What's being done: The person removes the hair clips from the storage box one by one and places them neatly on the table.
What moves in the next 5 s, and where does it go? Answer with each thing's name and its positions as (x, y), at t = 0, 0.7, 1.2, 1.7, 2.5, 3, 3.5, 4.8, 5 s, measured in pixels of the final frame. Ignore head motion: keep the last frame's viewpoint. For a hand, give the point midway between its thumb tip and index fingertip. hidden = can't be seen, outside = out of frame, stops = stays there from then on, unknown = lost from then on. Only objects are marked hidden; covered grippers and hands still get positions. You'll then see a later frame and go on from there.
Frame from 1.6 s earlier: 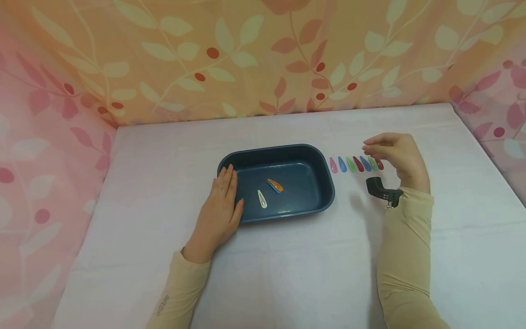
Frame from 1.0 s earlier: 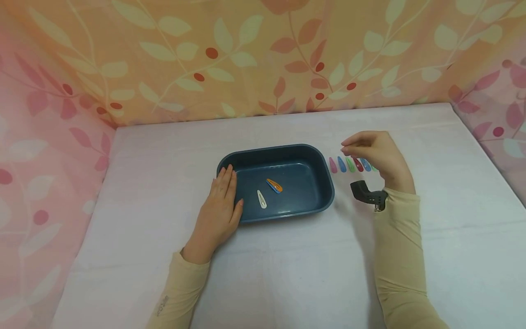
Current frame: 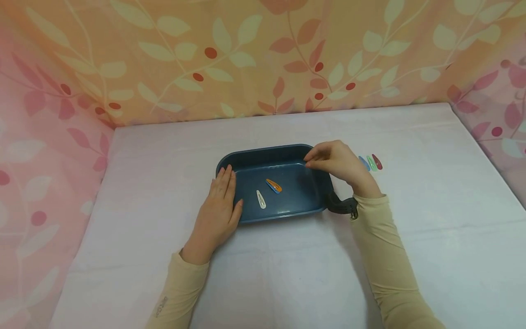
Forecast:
right hand: (306, 163) (295, 170) (290, 171) (283, 172) (273, 177) (273, 185) stops

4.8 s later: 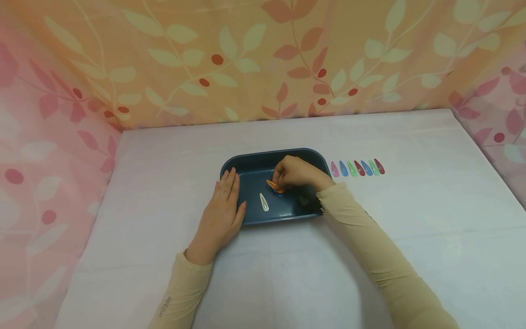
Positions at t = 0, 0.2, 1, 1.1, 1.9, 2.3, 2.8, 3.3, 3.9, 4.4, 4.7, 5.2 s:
orange hair clip: (275, 186) (275, 184) (277, 177) (278, 177) (286, 173) (295, 166) (307, 160) (318, 156) (328, 152) (338, 150) (345, 149) (354, 149)
right hand: (275, 187) (275, 185) (278, 178) (278, 178) (285, 175) (294, 168) (307, 161) (318, 156) (328, 152) (337, 150) (345, 149) (353, 149)

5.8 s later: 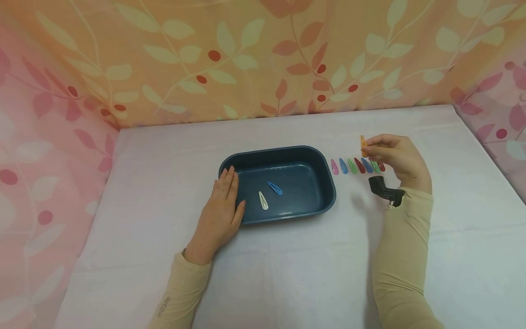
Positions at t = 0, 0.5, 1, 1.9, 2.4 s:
orange hair clip: (364, 146) (374, 148) (381, 151) (387, 163) (386, 163)
right hand: (365, 147) (375, 149) (383, 153) (390, 162) (388, 166)

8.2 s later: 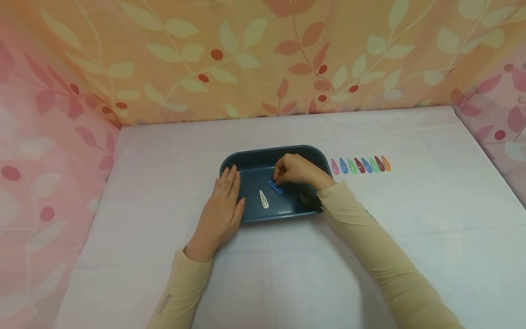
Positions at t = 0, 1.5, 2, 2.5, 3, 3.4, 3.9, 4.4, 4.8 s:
blue hair clip: (276, 187) (276, 187) (276, 186) (275, 184) (275, 179) (278, 174) (283, 169) (290, 166) (297, 163)
right hand: (275, 182) (277, 188) (276, 186) (276, 184) (275, 179) (279, 175) (284, 170) (292, 167) (299, 164)

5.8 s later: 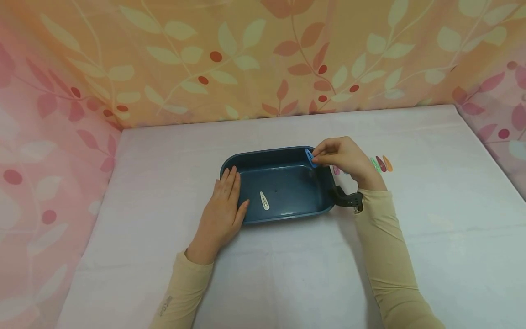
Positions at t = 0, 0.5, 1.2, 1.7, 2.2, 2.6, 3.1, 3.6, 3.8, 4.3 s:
blue hair clip: (311, 158) (316, 156) (347, 149) (350, 150) (356, 149) (363, 148) (370, 148) (378, 150) (379, 150) (383, 153)
right hand: (313, 159) (318, 156) (347, 149) (351, 149) (357, 148) (364, 149) (373, 149) (381, 150) (382, 151) (386, 152)

